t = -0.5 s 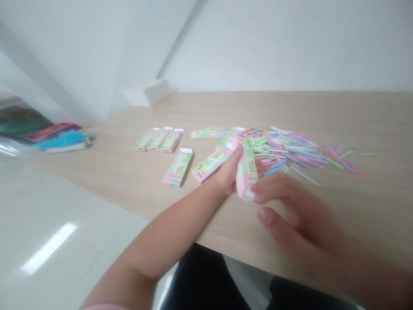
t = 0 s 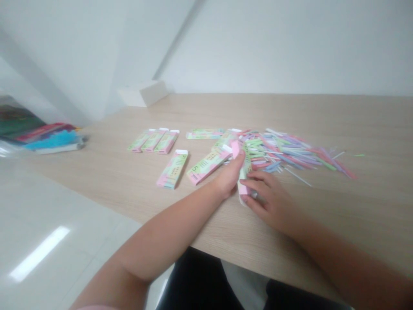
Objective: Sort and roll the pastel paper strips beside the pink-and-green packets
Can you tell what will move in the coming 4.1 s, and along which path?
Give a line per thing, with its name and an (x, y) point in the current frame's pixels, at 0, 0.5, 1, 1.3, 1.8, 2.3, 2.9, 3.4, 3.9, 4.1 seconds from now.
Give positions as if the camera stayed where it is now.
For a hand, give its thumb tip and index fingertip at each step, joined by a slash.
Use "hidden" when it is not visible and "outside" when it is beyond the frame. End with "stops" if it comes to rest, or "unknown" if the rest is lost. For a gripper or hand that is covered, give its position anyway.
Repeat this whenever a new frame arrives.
pink-and-green packet: (243, 172) (240, 172) (242, 172) (243, 172) (239, 169) (237, 168) (237, 167) (243, 169) (242, 162) (222, 141)
left hand: (243, 150)/(260, 157) (231, 148)/(259, 158) (235, 150)/(259, 159) (238, 151)/(260, 161) (229, 147)/(252, 153) (225, 146)/(244, 152) (227, 146)/(243, 152) (238, 150)/(259, 156) (248, 146)/(247, 151) (230, 148)/(216, 144)
right hand: (246, 196)/(240, 184) (249, 197)/(242, 181) (246, 199)/(243, 184) (246, 195)/(246, 186) (246, 196)/(249, 192) (250, 190)/(245, 185) (252, 188)/(245, 185) (248, 192)/(248, 183) stops

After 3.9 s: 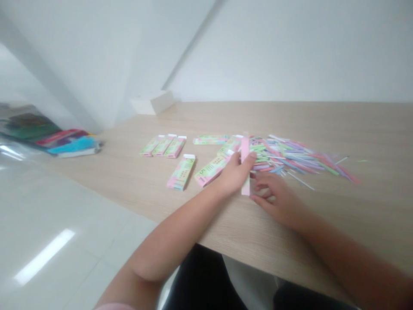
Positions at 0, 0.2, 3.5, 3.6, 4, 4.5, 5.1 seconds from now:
pink-and-green packet: (246, 165) (227, 147) hidden hidden (144, 143) stops
pink-and-green packet: (182, 172) (182, 172) hidden (161, 136) (155, 140) stops
pink-and-green packet: (212, 169) (212, 169) (212, 169) (212, 169) (212, 169) (228, 162) (247, 170)
left hand: (252, 151)/(251, 155) (234, 153)/(222, 149) unknown

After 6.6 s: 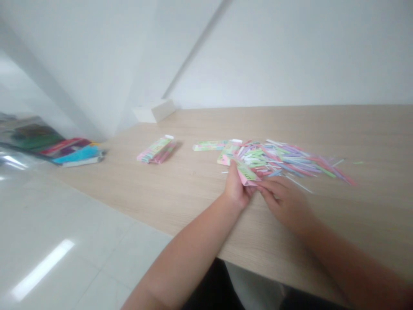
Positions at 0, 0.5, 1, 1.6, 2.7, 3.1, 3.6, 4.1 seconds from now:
pink-and-green packet: (246, 172) (251, 175) (249, 176) (165, 157) (171, 155) stops
pink-and-green packet: (229, 152) (229, 152) (229, 152) (229, 152) (242, 142) (257, 179) (243, 183) (248, 187)
left hand: (233, 161)/(255, 160) (241, 162)/(264, 164) (239, 163)/(264, 166) (193, 152)/(182, 143) (238, 151)/(243, 154) (251, 166)/(270, 173) (232, 159)/(262, 164) (236, 161)/(266, 166)
right hand: (261, 188)/(255, 184) (259, 188)/(261, 185) (262, 188)/(257, 184) (255, 193)/(255, 181) (255, 193)/(261, 169) (257, 200)/(249, 178) (258, 203)/(248, 190) (250, 211)/(249, 192)

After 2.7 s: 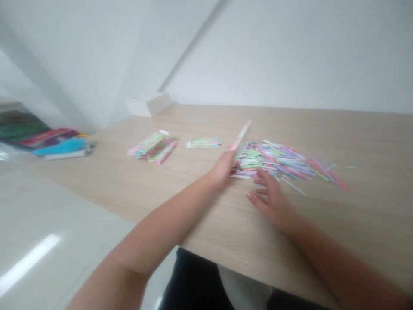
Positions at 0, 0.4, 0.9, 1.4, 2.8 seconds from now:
pink-and-green packet: (239, 141) (254, 181) (239, 184) (244, 189) (239, 183)
left hand: (235, 151)/(240, 153) (247, 167)/(266, 174) (228, 159)/(259, 165) (233, 160)/(263, 168) (227, 160)/(251, 161)
right hand: (250, 194)/(257, 171) (252, 201)/(245, 179) (253, 205)/(244, 191) (244, 212)/(244, 193) (250, 202)/(245, 200)

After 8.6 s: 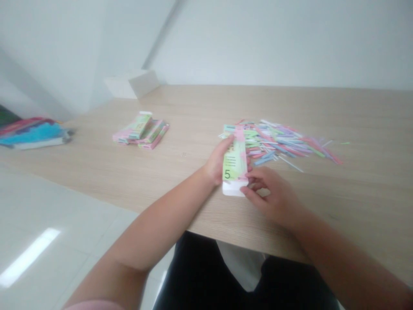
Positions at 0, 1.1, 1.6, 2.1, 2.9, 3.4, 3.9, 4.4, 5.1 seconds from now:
right hand: (243, 188)/(245, 177) (248, 184)/(246, 181) (246, 183)/(237, 179) (245, 177)/(245, 173) (247, 181)/(240, 179) (246, 175)/(248, 172) (248, 175)/(247, 173) (246, 178)/(243, 168) (248, 178)/(240, 174)

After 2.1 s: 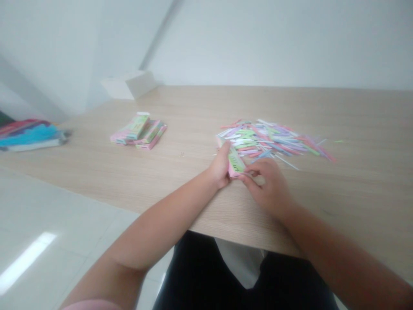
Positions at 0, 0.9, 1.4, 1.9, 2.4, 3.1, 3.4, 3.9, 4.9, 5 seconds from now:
left hand: (231, 140)/(247, 142) (219, 138)/(239, 143) (216, 137)/(238, 143) (216, 137)/(239, 141) (219, 137)/(241, 139) (214, 138)/(236, 140) (216, 137)/(236, 139) (221, 137)/(242, 143) (218, 135)/(238, 138) (218, 135)/(238, 139)
right hand: (243, 176)/(243, 172) (245, 180)/(238, 178) (244, 174)/(246, 171) (245, 174)/(245, 172) (243, 177)/(241, 167) (246, 176)/(238, 173) (246, 178)/(233, 173) (244, 175)/(247, 176) stops

